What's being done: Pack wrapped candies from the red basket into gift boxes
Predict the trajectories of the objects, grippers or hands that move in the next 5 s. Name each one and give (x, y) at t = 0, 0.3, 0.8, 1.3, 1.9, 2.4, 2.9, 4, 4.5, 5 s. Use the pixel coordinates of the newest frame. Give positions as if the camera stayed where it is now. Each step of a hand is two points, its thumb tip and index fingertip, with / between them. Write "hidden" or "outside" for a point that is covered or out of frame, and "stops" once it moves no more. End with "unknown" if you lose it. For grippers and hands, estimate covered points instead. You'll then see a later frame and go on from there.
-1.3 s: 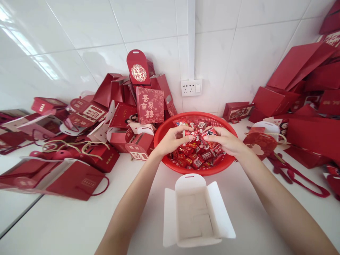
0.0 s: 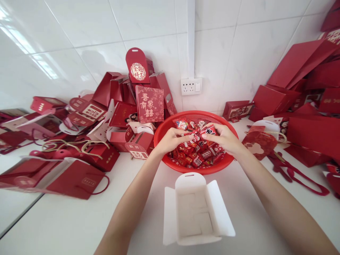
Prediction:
red snack packet with black lettering: (208, 131) (208, 131) (209, 130) (210, 129) (209, 129) (210, 129) (211, 128) (215, 129) stops
left hand: (196, 138)/(196, 137) (196, 138)/(196, 138) (194, 133)/(193, 136) (197, 143)/(196, 135) (197, 139)/(194, 129) (195, 134)/(190, 138) (190, 134)/(191, 136) (186, 160)/(185, 158) (189, 164)/(192, 160) (203, 168)/(205, 155)
right hand: (201, 135)/(201, 133) (200, 136)/(201, 133) (201, 134)/(201, 130) (202, 132)/(203, 129) (203, 133)/(203, 130) (201, 133)/(203, 130) (203, 130)/(205, 127) (208, 126)/(209, 125) stops

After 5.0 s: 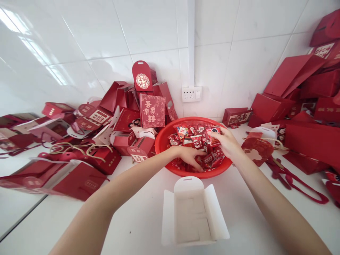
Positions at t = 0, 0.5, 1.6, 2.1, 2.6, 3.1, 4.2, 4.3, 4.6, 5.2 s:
left hand: (202, 173)/(205, 160) (204, 171)/(199, 169) (199, 146)/(195, 146) (197, 134)/(194, 134) (201, 130)/(200, 129) (203, 137)/(201, 129) (194, 135)/(196, 129) (193, 137)/(197, 135) (195, 147)/(199, 145) (199, 134)/(199, 128)
right hand: (206, 132)/(208, 132) (206, 131)/(209, 132) (210, 128)/(213, 128) (210, 129)/(212, 128) (213, 126)/(215, 127) (213, 127)/(216, 128) (211, 128)/(213, 127) (211, 127)/(213, 126) (209, 129)/(211, 128) (209, 129)/(211, 129)

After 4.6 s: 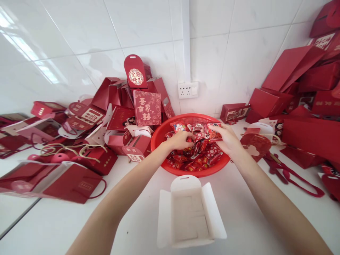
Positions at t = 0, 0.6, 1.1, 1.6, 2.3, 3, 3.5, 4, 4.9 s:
left hand: (192, 145)/(196, 142) (196, 131)/(196, 126) (198, 134)/(198, 139) (189, 159)/(190, 158) (192, 126)/(191, 130) (193, 123)/(197, 126) (195, 132)/(196, 120) (198, 136)/(197, 126) (193, 140)/(197, 142)

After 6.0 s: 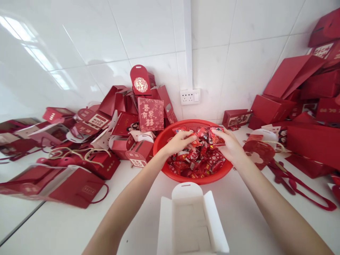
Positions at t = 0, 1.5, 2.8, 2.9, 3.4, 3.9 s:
red snack packet with black lettering: (217, 136) (207, 164) (210, 173) (218, 164) (202, 179) (185, 225)
small dark red candy: hidden (185, 172) (187, 228) (187, 228) (187, 228) hidden
red candy with round cream label: hidden hidden (192, 179) (190, 199) (192, 228) hidden
left hand: (199, 137)/(194, 143) (187, 178)/(188, 178) (192, 187)/(195, 186) (191, 204)/(190, 207) (171, 213)/(178, 206) (165, 217)/(173, 213)
right hand: (210, 130)/(211, 129) (193, 167)/(192, 161) (196, 177)/(187, 167) (202, 169)/(197, 162) (194, 194)/(187, 179) (182, 230)/(175, 216)

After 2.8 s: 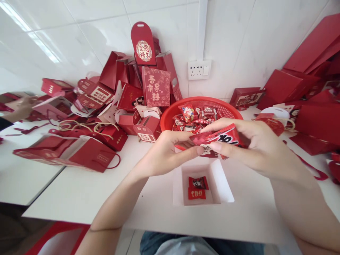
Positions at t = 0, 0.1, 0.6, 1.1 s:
red snack packet with black lettering: (225, 137) (235, 129) (215, 144) (194, 183)
red candy with round cream label: (204, 145) (200, 163) (199, 186) hidden
left hand: (204, 151)/(206, 152) (202, 166)/(200, 169) (180, 175)/(186, 171) (175, 177)/(182, 176)
right hand: (210, 141)/(201, 133) (217, 133)/(211, 128) (208, 155)/(200, 144) (192, 186)/(185, 177)

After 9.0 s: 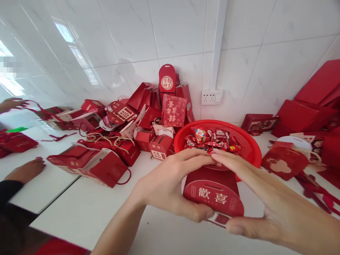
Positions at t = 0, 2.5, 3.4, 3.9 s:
red gift box with white interior: (214, 195) (85, 129) (88, 129) (91, 128)
left hand: (207, 214)/(222, 166) (87, 125)/(83, 117) unknown

